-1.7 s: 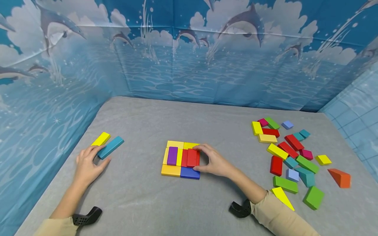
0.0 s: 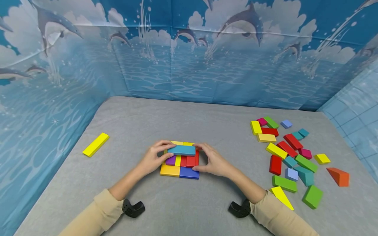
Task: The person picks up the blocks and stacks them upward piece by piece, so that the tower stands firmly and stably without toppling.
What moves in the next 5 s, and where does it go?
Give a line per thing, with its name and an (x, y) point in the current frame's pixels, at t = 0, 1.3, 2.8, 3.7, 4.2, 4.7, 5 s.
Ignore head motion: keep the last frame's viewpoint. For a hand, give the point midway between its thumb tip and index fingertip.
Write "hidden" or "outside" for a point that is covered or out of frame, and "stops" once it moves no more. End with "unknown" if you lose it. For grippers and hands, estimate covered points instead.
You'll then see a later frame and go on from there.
long yellow block: (96, 144) (96, 144) (96, 145) (149, 146) (177, 160) (181, 159) (182, 159)
left hand: (181, 151) (181, 156) (100, 150) (147, 152) (176, 163) (181, 163) (180, 162)

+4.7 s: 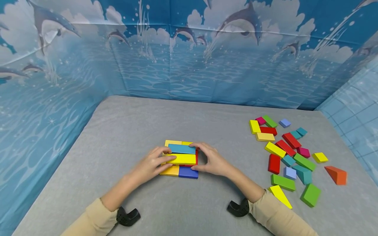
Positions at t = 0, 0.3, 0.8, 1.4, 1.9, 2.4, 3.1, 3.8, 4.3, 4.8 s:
yellow rectangular block: (281, 196) (281, 196) (281, 196) (281, 196) (281, 196) (281, 196) (280, 198) (259, 181) (199, 153) (178, 152)
left hand: (180, 162) (179, 161) (178, 161) (177, 161) (177, 161) (176, 160) (177, 159) (177, 157) (181, 155) (180, 154)
right hand: (196, 157) (196, 157) (196, 157) (195, 157) (195, 157) (244, 161) (285, 197) (262, 182) (204, 155) (183, 151)

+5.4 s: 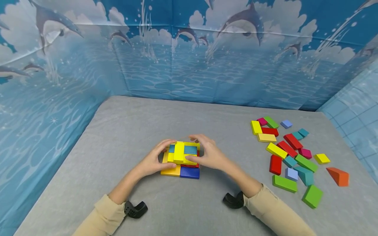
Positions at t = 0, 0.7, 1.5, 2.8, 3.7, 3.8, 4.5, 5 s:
yellow rectangular block: (277, 151) (276, 150) (266, 149) (198, 152) (187, 151) stops
right hand: (193, 148) (278, 149) (269, 147) (205, 152) (194, 152) (198, 147) (273, 136) (274, 141)

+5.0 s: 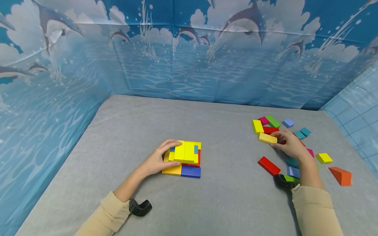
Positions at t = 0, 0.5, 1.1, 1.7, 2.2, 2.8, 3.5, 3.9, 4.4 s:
pale yellow block: (268, 139) (228, 136) (187, 144) stops
yellow rectangular block: (258, 127) (258, 127) (258, 127) (258, 127) (258, 127) (258, 126) (250, 129) (232, 129) (189, 153)
right hand: (276, 141) (238, 138) (197, 145) (195, 146) (202, 139) (262, 125) (257, 132) (240, 131) (199, 155)

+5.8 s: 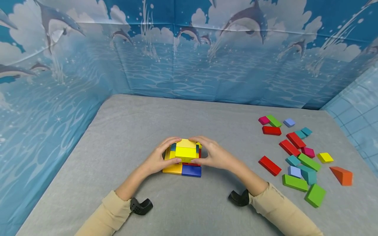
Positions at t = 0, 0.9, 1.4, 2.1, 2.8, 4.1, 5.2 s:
red rectangular block: (270, 165) (269, 164) (267, 164) (204, 142) (187, 142) stops
red rectangular block: (272, 130) (272, 130) (272, 130) (272, 130) (272, 130) (272, 132) (206, 140)
right hand: (195, 150) (270, 163) (274, 166) (214, 145) (195, 144) (282, 133) (217, 142)

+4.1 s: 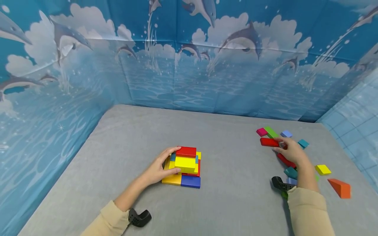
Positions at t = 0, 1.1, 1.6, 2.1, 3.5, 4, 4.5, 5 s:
red rectangular block: (269, 142) (205, 149) (187, 161) stops
green rectangular block: (271, 132) (271, 132) (271, 132) (271, 132) (271, 132) (271, 132) (271, 132) (232, 123)
right hand: (279, 144) (216, 151) (197, 163) (195, 160) (232, 135) (276, 130) (281, 133) (243, 126)

